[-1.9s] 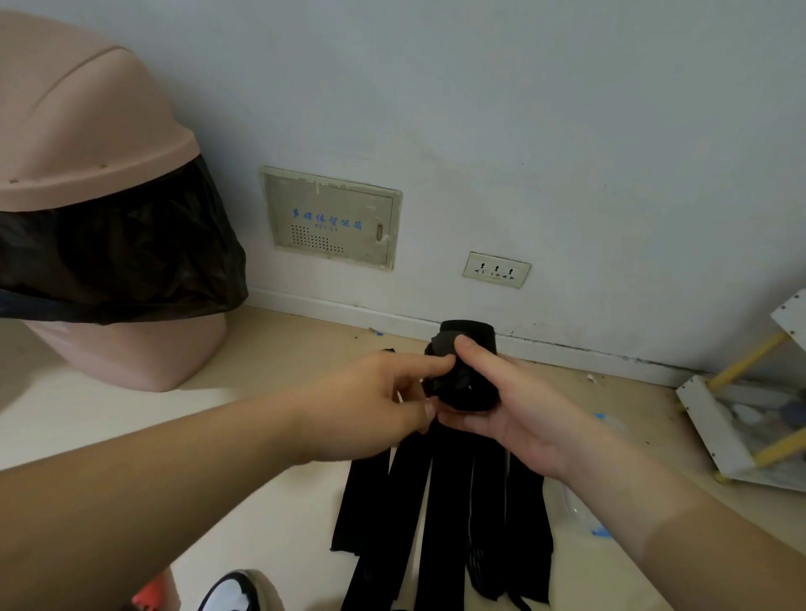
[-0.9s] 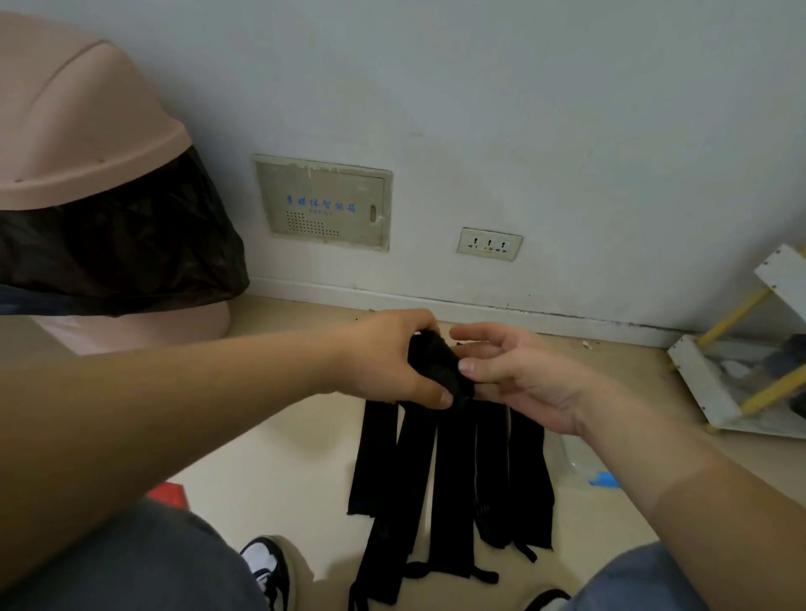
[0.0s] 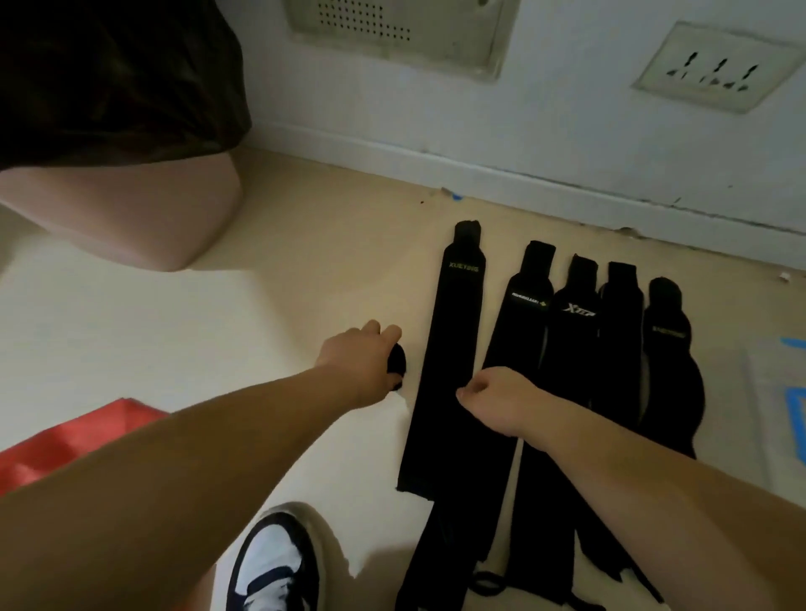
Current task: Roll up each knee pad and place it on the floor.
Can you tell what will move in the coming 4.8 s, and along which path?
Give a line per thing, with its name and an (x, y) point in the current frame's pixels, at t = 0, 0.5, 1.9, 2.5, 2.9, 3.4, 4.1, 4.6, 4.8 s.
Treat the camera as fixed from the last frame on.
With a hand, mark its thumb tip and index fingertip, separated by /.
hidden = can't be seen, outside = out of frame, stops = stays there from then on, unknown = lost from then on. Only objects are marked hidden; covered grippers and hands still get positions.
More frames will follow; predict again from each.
black knee pad: (395, 364) (367, 367) stops
black knee pad with yellow lettering: (450, 359) (450, 361) (511, 327) outside outside outside (805, 263) outside (774, 348)
left hand: (400, 376)/(389, 344) (428, 377)/(432, 347) (505, 359)/(527, 325) unknown
right hand: (457, 389)/(461, 405) (469, 389)/(470, 374) (563, 251)/(501, 297) unknown

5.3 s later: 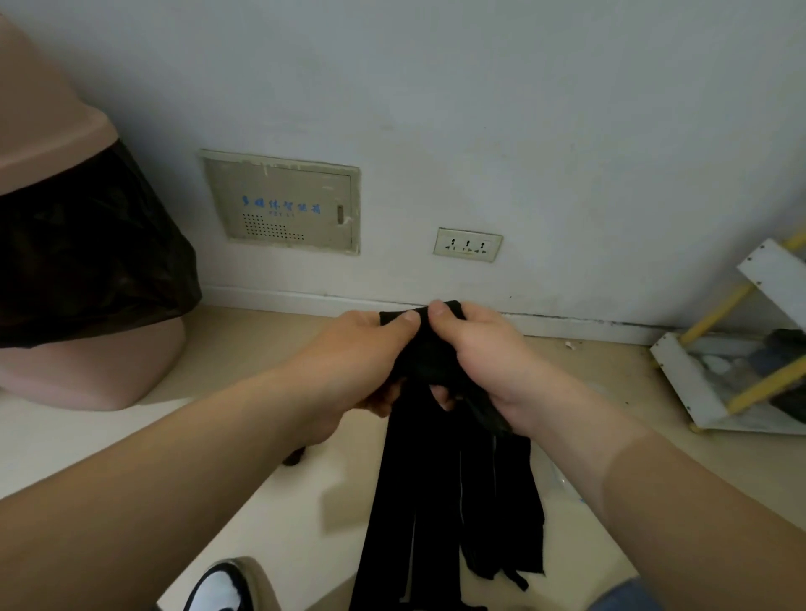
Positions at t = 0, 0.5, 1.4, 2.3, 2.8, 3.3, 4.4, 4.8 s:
black knee pad with yellow lettering: (428, 359) (437, 370) (422, 405) (403, 406) (398, 396) (398, 426) (395, 406) (415, 392)
left hand: (413, 316)/(422, 352) (422, 357)/(448, 328) (400, 328)/(410, 341) (386, 336)/(402, 336) (394, 341)/(414, 344) (402, 315)/(404, 343) (391, 324)/(411, 319) (402, 337)/(410, 329)
right hand: (427, 304)/(415, 330) (447, 327)/(437, 351) (435, 305)/(413, 325) (446, 311)/(419, 318) (431, 323)/(410, 315) (411, 343)/(385, 323) (429, 310)/(397, 333) (424, 343)/(416, 326)

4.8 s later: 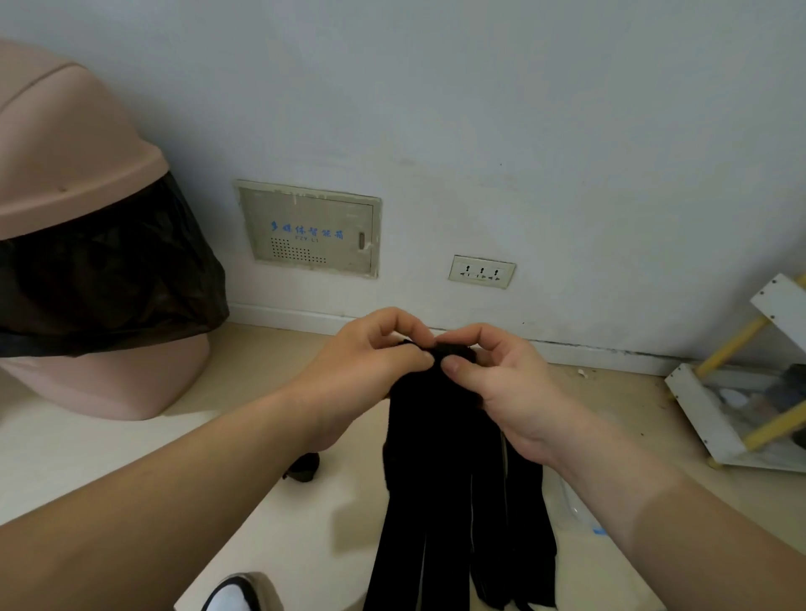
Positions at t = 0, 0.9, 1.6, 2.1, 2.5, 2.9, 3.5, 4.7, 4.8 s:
black knee pad with yellow lettering: (435, 409) (447, 397) (439, 389) (440, 388) (435, 395) (438, 378) (433, 383) (420, 368) (414, 371)
left hand: (423, 357)/(431, 350) (439, 339)/(442, 337) (432, 329)/(435, 329) (434, 331)/(440, 321) (433, 341)/(441, 324) (437, 340)/(431, 323) (431, 350)/(445, 316) (420, 339)/(423, 300) (421, 333)/(418, 298)
right hand: (443, 364)/(436, 348) (443, 356)/(443, 338) (454, 331)/(439, 330) (447, 316)/(424, 326) (455, 313)/(411, 343) (449, 322)/(437, 331) (454, 308)/(407, 340) (432, 312)/(399, 329) (428, 329)/(410, 322)

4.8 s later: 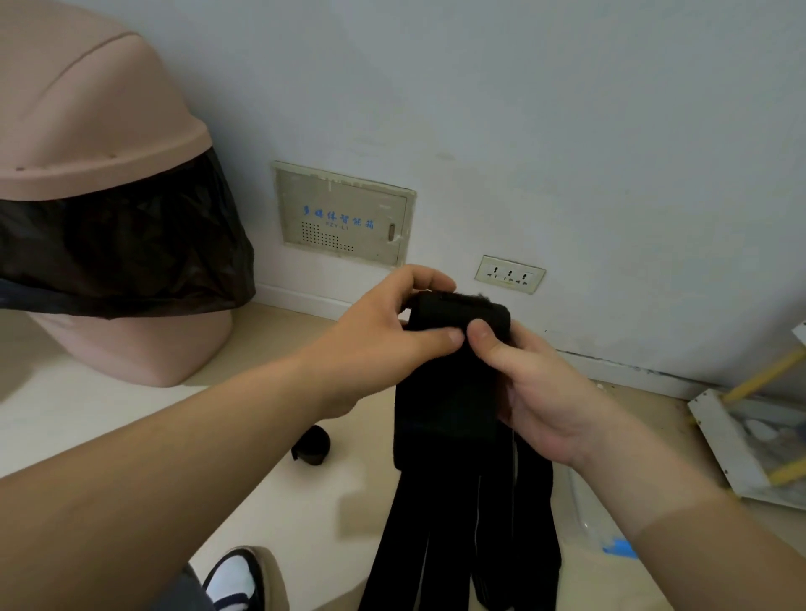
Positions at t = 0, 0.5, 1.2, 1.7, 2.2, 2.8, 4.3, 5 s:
black knee pad with yellow lettering: (450, 365) (454, 356) (447, 361) (458, 357) (483, 363) (476, 334) (483, 329) (479, 342)
left hand: (462, 327)/(461, 292) (456, 322)/(457, 297) (470, 316)/(464, 342) (475, 371)/(464, 329) (483, 382)/(480, 394) (460, 347)/(445, 335) (477, 325)/(504, 320) (452, 334)/(446, 309)
right hand: (469, 324)/(447, 316) (483, 302)/(437, 327) (459, 343)/(464, 312) (482, 314)/(445, 332) (512, 301)/(480, 329) (482, 315)/(487, 321) (508, 310)/(483, 325) (485, 338)/(488, 340)

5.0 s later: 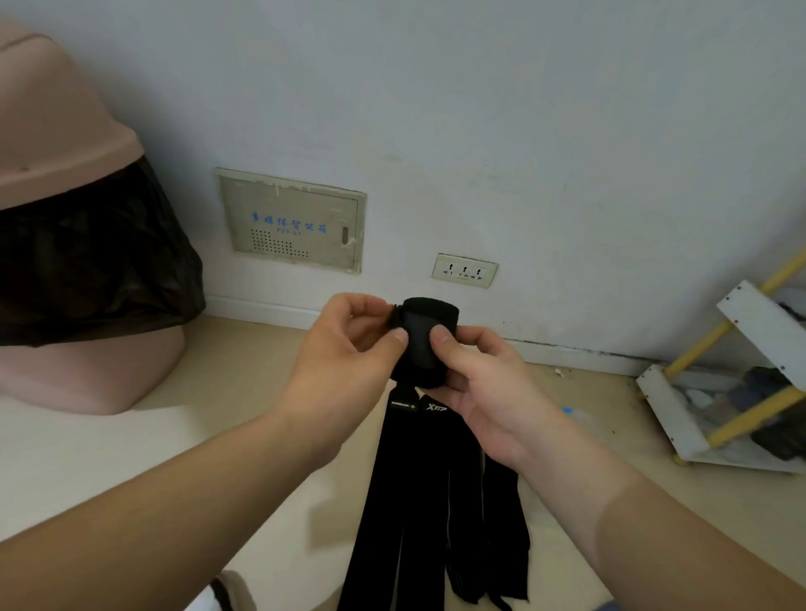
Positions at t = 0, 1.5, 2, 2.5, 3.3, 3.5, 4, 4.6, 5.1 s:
black knee pad with yellow lettering: (423, 340) (307, 494) (296, 497) (284, 500) stops
black knee pad with white lettering and yellow dot: (383, 498) (383, 498) (383, 498) (384, 503) (371, 470) (385, 431) (426, 401) (401, 371) (419, 382)
left hand: (396, 334)/(388, 310) (309, 493)/(299, 486) (304, 476)/(297, 461) (375, 546)/(349, 538) (367, 435)/(366, 444) (383, 395)/(392, 402) (405, 368)/(454, 316) (389, 326)/(399, 320) (400, 333)/(407, 331)
right hand: (429, 335)/(434, 337) (357, 489)/(355, 506) (389, 507)/(381, 518) (400, 555)/(398, 525) (394, 427)/(373, 457) (391, 383)/(387, 399) (426, 312)/(402, 332) (425, 325)/(424, 314) (422, 328)/(421, 300)

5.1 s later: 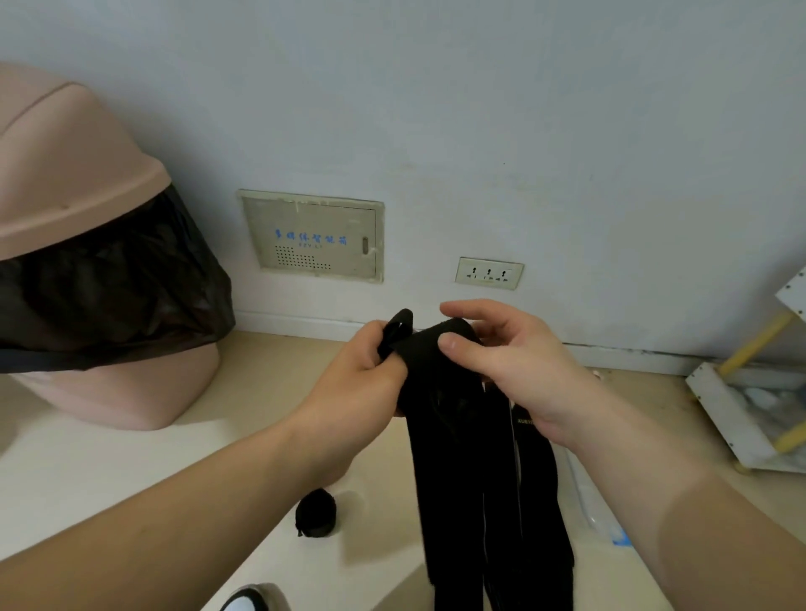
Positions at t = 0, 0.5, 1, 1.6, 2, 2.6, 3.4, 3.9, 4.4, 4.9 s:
black knee pad with white lettering and yellow dot: (441, 397) (429, 415) (431, 419) (417, 425) (428, 432) (406, 429) (420, 422) (414, 432) (429, 420) (424, 418)
left hand: (417, 348)/(425, 345) (408, 369)/(440, 353) (404, 333)/(425, 346) (404, 340)/(425, 347) (393, 351)/(414, 321) (383, 347)/(413, 328) (407, 347)/(397, 311) (405, 347)/(421, 334) (416, 367)/(414, 325) (400, 328)/(415, 300)
right hand: (440, 341)/(438, 312) (446, 318)/(436, 341) (434, 317)/(419, 342) (433, 346)/(423, 341) (437, 352)/(421, 328) (432, 327)/(406, 335) (436, 339)/(417, 328) (432, 317)/(395, 342) (435, 329)/(423, 331) (443, 323)/(433, 318)

